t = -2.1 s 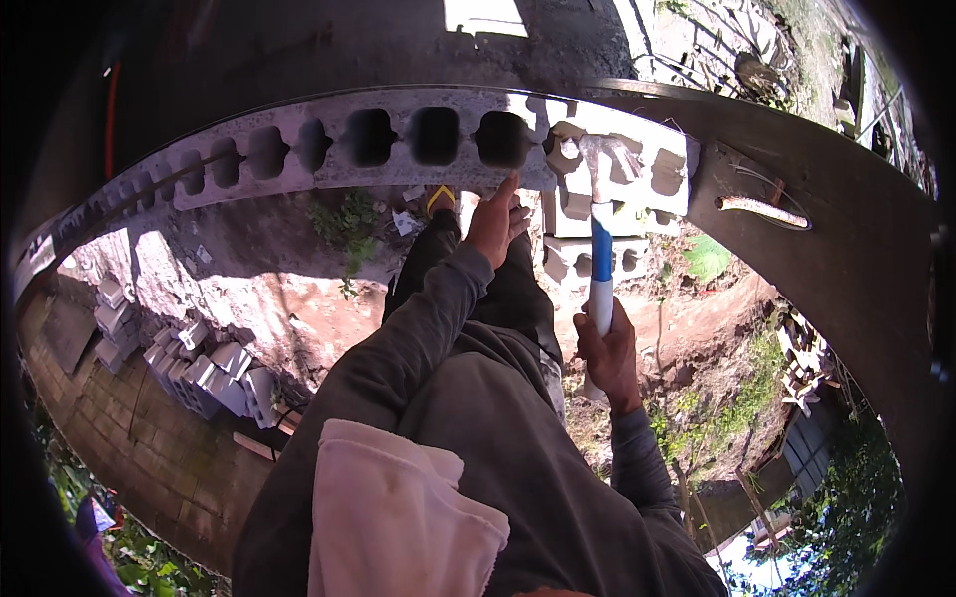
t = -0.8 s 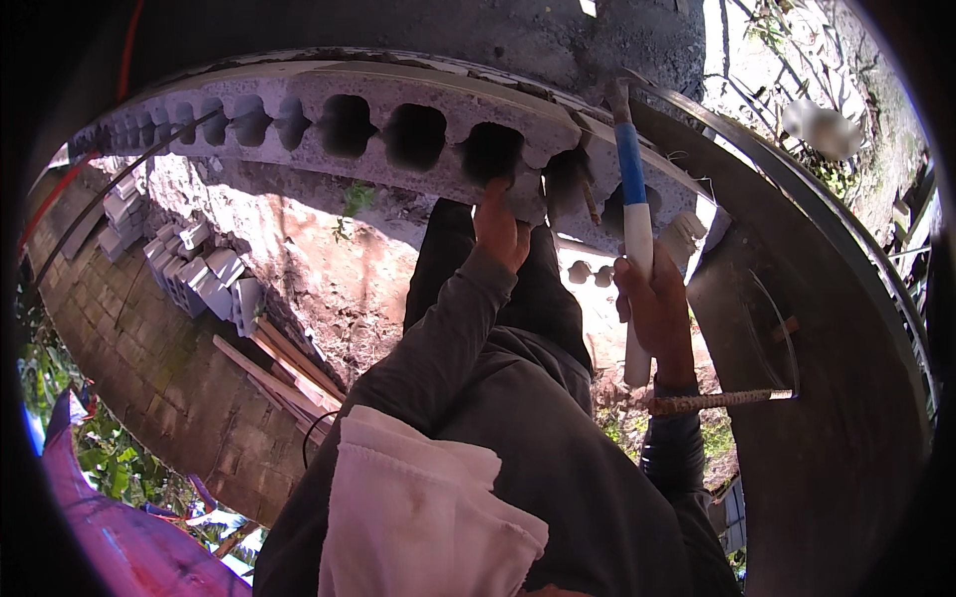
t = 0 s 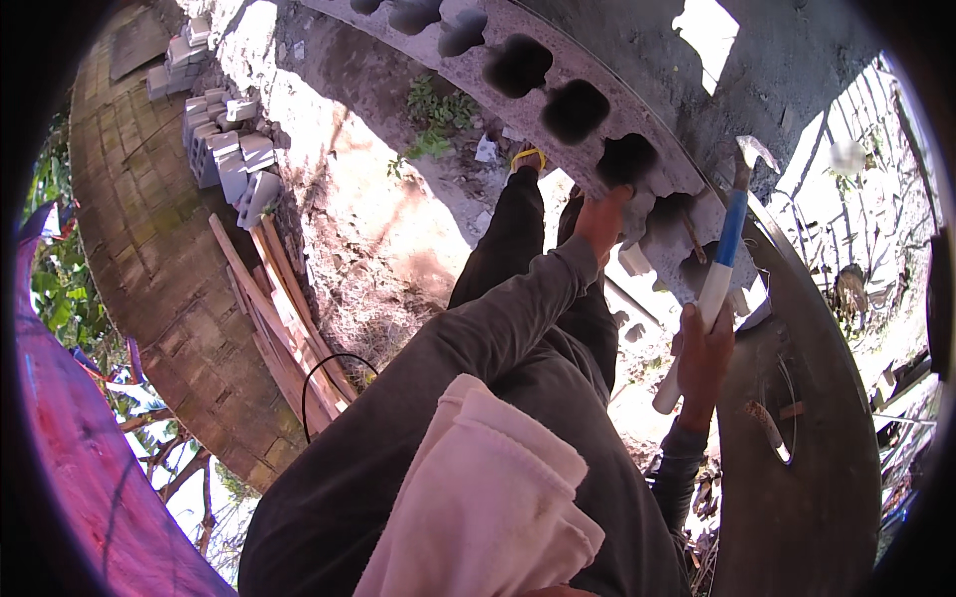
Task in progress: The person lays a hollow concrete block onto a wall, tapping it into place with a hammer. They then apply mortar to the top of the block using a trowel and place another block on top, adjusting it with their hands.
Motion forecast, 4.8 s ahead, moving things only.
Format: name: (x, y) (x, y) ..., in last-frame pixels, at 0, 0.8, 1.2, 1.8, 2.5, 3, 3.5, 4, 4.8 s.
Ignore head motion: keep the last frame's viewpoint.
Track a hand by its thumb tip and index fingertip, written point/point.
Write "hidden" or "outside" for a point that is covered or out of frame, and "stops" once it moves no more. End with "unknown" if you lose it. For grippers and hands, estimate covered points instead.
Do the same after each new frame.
claw hammer with blue and white handle: (723, 266) (682, 254) (615, 229) (597, 284) (598, 314) (600, 334) (587, 325) (608, 292) (609, 296)
left hand: (628, 189)/(629, 189) (511, 71)/(497, 78) (497, 92)/(499, 78) (484, 76)/(491, 73) (518, 96)/(526, 99) (610, 190)/(615, 192) (603, 189)/(608, 192) (609, 185)/(611, 199) (613, 184)/(616, 198)
right hand: (692, 305)/(696, 307) (639, 304)/(655, 307) (587, 291)/(617, 283) (583, 344)/(610, 324) (590, 370)/(609, 349) (618, 381)/(610, 366) (589, 384)/(599, 365) (627, 350)/(632, 322) (629, 343)/(640, 317)

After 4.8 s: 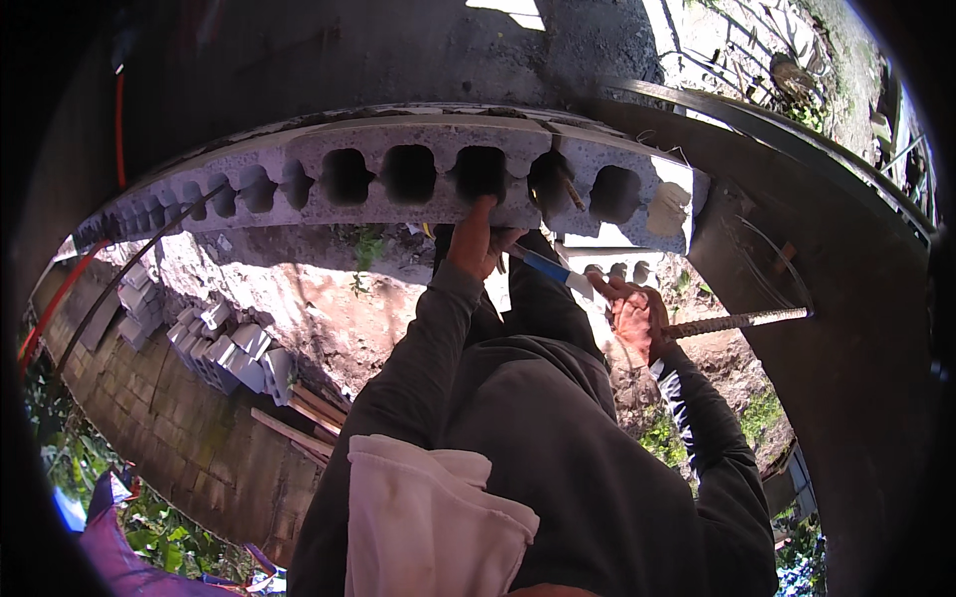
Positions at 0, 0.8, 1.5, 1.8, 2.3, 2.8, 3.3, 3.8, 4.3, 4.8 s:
claw hammer with blue and white handle: (565, 278) (570, 265) (568, 268) (557, 274) (540, 283) (514, 312) (373, 107) (343, 103) (344, 85) (342, 102)
left hand: (491, 195)/(506, 200) (492, 192)/(505, 193) (499, 189)/(511, 191) (474, 196)/(493, 210) (330, 187)/(349, 186) (347, 200)/(354, 195) (359, 202)/(361, 194) (366, 203)/(358, 186) stops
right hand: (610, 301)/(603, 274) (616, 290)/(609, 274) (612, 296)/(599, 269) (608, 302)/(591, 271) (582, 314)/(573, 277) (563, 345)/(544, 304) (383, 161)/(395, 124) (353, 114)/(358, 92) stops

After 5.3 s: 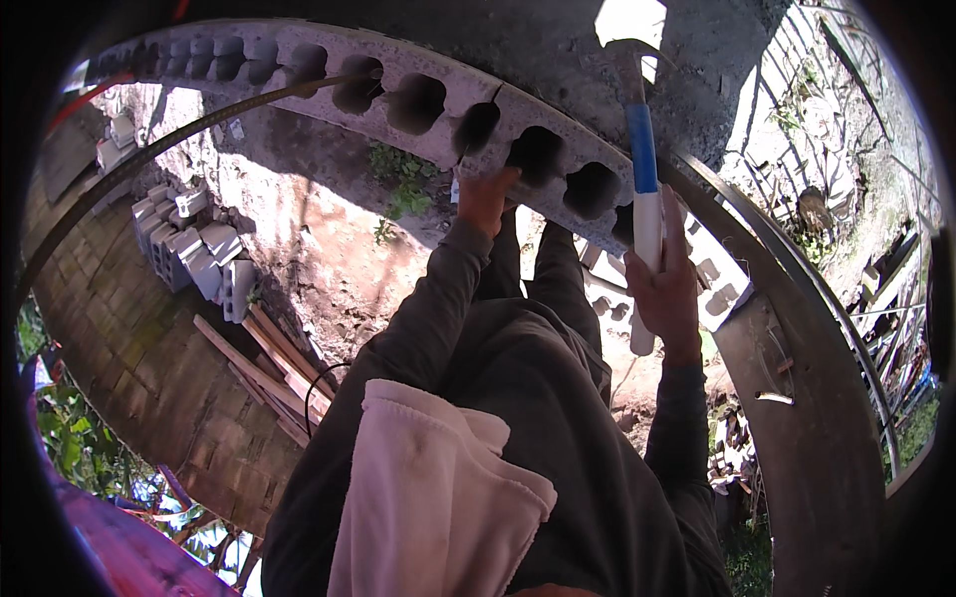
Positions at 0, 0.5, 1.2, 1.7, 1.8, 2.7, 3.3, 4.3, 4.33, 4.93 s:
claw hammer with blue and white handle: (645, 191) (599, 303) (626, 321) (635, 323) (629, 319) (542, 231) (540, 242) (521, 245) (516, 242) (509, 248)
left hand: (514, 174)/(514, 169) (506, 156)/(507, 156) (478, 132)/(491, 132) (426, 261)/(428, 254) (421, 300)/(427, 297) (363, 349)/(377, 344) (352, 358)/(366, 352) (287, 293)/(299, 286) (286, 290)/(298, 283) (269, 270)/(280, 266)
right hand: (634, 254)/(663, 196) (610, 336)/(617, 320) (623, 349)/(635, 341) (640, 351)/(648, 338) (638, 348)/(646, 334) (527, 250)/(538, 259) (517, 249)/(524, 258) (498, 259)/(515, 263) (495, 256)/(513, 262) (484, 259)/(508, 265)

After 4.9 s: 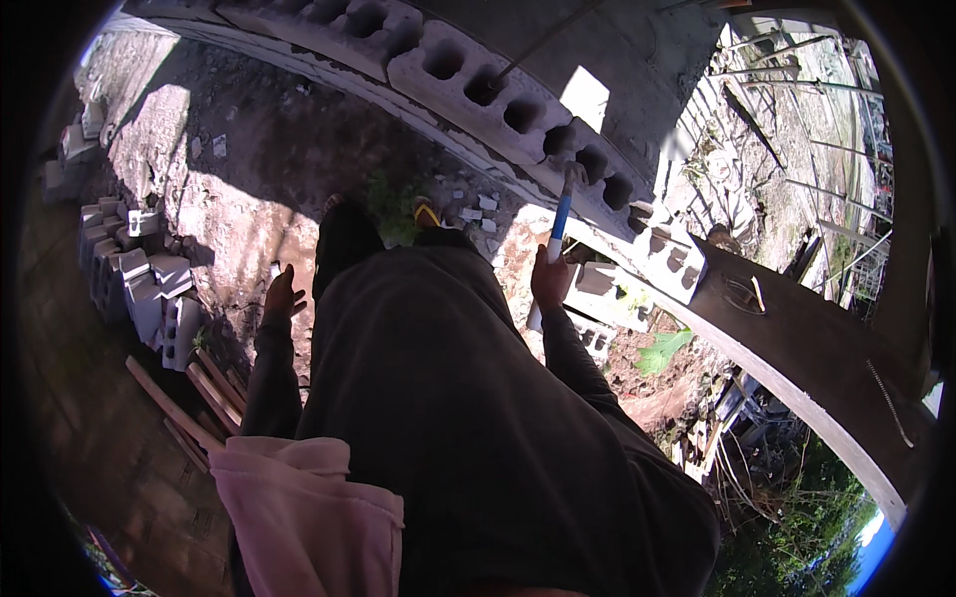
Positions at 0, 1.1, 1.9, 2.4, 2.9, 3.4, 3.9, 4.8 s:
claw hammer with blue and white handle: (556, 239) (424, 258) (417, 296) (379, 270) (196, 107) hidden hidden hidden
left hand: (288, 265)/(289, 272) (212, 200)/(217, 207) (235, 184)/(241, 182) (232, 262)/(231, 259) (169, 229)/(179, 234) (145, 232)/(155, 239) (131, 132)/(133, 124) (119, 102)/(123, 109)
right hand: (539, 247)/(548, 258) (408, 274)/(418, 294) (399, 310)/(408, 322) (382, 297)/(395, 289) (200, 148)/(219, 124) unknown

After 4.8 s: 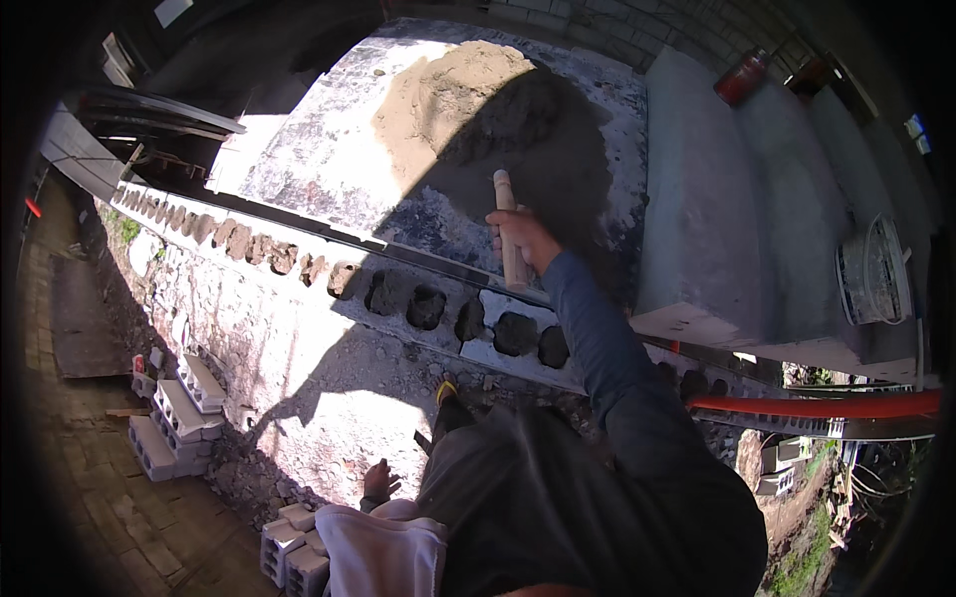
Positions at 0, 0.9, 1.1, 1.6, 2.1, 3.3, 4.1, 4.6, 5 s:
trowel with wooden handle: (502, 176) (526, 228) (520, 228) (519, 164) (554, 186) (611, 292) outside (780, 544) (822, 497)
left hand: (386, 458)/(392, 463) (367, 435)/(371, 436) (370, 451)/(373, 454) (357, 415)/(361, 420) (367, 395)/(370, 400) (369, 396)/(366, 397) (503, 432)/(492, 425) (612, 440)/(598, 433) (659, 432)/(644, 430)
right hand: (491, 217)/(498, 222) (522, 272)/(536, 277) (525, 271)/(538, 275) (517, 210)/(532, 200) (559, 242)/(581, 208) (579, 350)/(577, 313) outside (755, 553)/(751, 547) (805, 502)/(802, 499)

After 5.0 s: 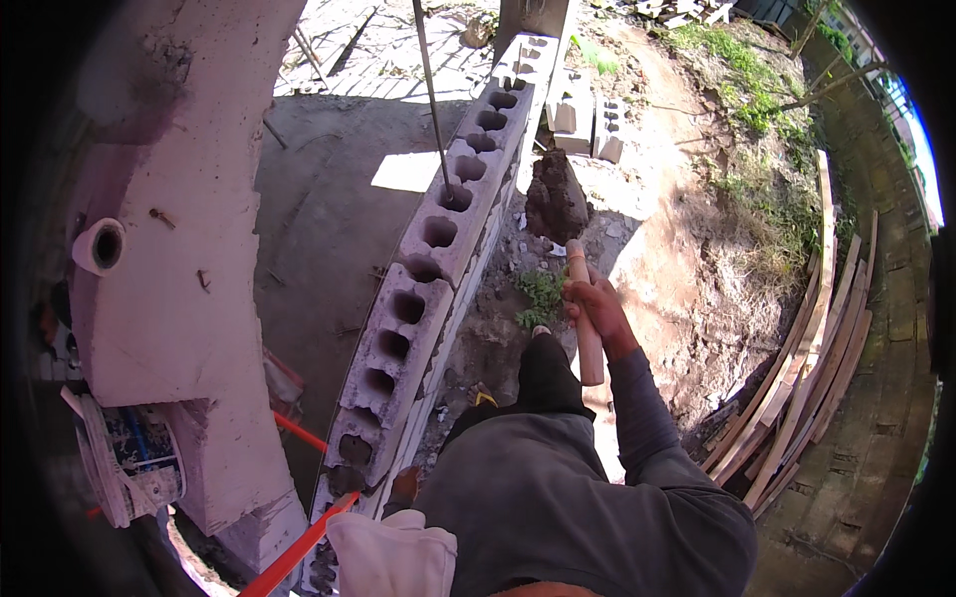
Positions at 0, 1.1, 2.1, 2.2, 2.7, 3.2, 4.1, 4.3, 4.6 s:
trowel with wooden handle: (575, 248) (548, 117) (570, 94) (569, 97) (571, 129) (520, 347) outside outside outside
left hand: (414, 464)/(417, 463) (482, 419)/(482, 420) (565, 387)/(561, 394) (570, 391)/(566, 397) (585, 423)/(578, 428) (609, 499)/(611, 492) (540, 563)/(545, 554) (498, 583)/(504, 574) outside/(470, 596)
right hand: (570, 287)/(570, 272) (562, 144)/(562, 124) (593, 119)/(584, 99) (593, 123)/(584, 103) (600, 160)/(591, 136) (559, 332)/(528, 326) outside outside outside

